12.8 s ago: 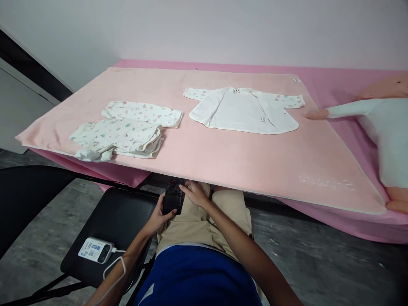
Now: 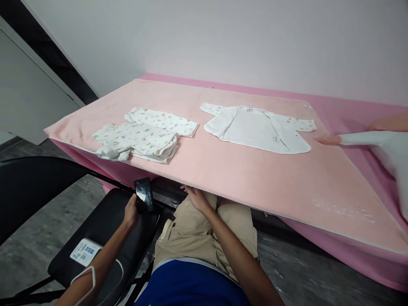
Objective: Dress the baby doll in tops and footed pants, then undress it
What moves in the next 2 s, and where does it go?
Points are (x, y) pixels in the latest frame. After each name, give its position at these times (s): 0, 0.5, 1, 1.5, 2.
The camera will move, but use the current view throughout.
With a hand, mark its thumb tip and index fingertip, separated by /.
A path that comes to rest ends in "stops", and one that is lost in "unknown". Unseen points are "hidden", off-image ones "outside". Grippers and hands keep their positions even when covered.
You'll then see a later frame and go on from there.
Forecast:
black smartphone: (144, 195) (183, 207) (190, 206) (191, 207) (195, 208)
left hand: (138, 192)/(142, 195) (174, 202)/(180, 201) (179, 201)/(185, 200) (181, 200)/(186, 198) (185, 201)/(189, 200)

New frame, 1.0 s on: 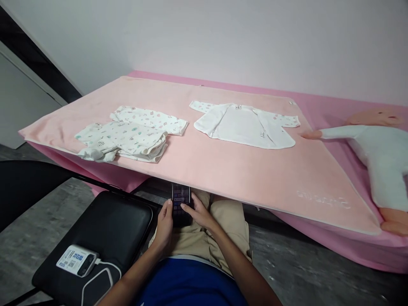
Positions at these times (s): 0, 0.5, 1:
right hand: (182, 204)/(181, 192) (182, 205)/(183, 192) (188, 192)/(187, 184)

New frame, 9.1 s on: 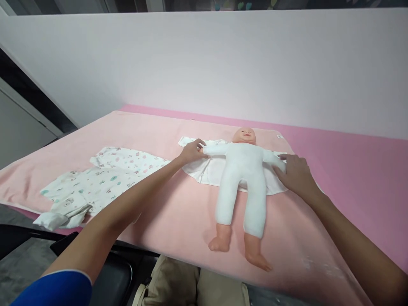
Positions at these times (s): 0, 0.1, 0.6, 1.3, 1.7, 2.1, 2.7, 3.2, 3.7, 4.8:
baby doll with white cloth body: (244, 167) (244, 167) (242, 169) (246, 166) (245, 166) (246, 167) (244, 166) (236, 163) (221, 157) (218, 161)
left hand: (210, 156)/(205, 146) (210, 154)/(201, 144) (214, 150)/(199, 143) (206, 144)/(203, 146) (201, 141)/(199, 142) (198, 139)/(197, 141) (208, 143)/(205, 142) (208, 139)/(207, 143) (208, 138)/(206, 139) (256, 157)/(255, 150)

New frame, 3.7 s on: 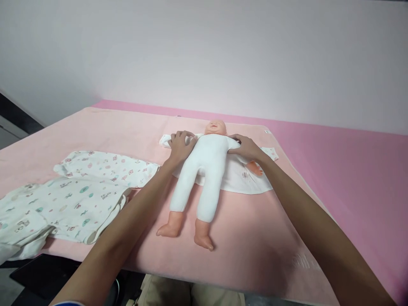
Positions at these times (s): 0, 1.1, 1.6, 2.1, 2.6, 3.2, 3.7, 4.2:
baby doll with white cloth body: (209, 156) (206, 160) (207, 157) (205, 159) (207, 159) (209, 157) (213, 157) (221, 154)
left hand: (194, 137)/(192, 138) (244, 156)/(243, 148) (239, 143)/(236, 136) (237, 145)/(240, 138) (240, 152)/(240, 139) (197, 140)/(200, 133) (179, 149)/(176, 142) (179, 150)/(175, 139)
right hand: (227, 151)/(227, 139) (257, 156)/(254, 154) (242, 158)/(248, 155) (251, 146)/(251, 150) (247, 146)/(249, 152) (253, 157)/(252, 153) (248, 154)/(251, 154) unknown

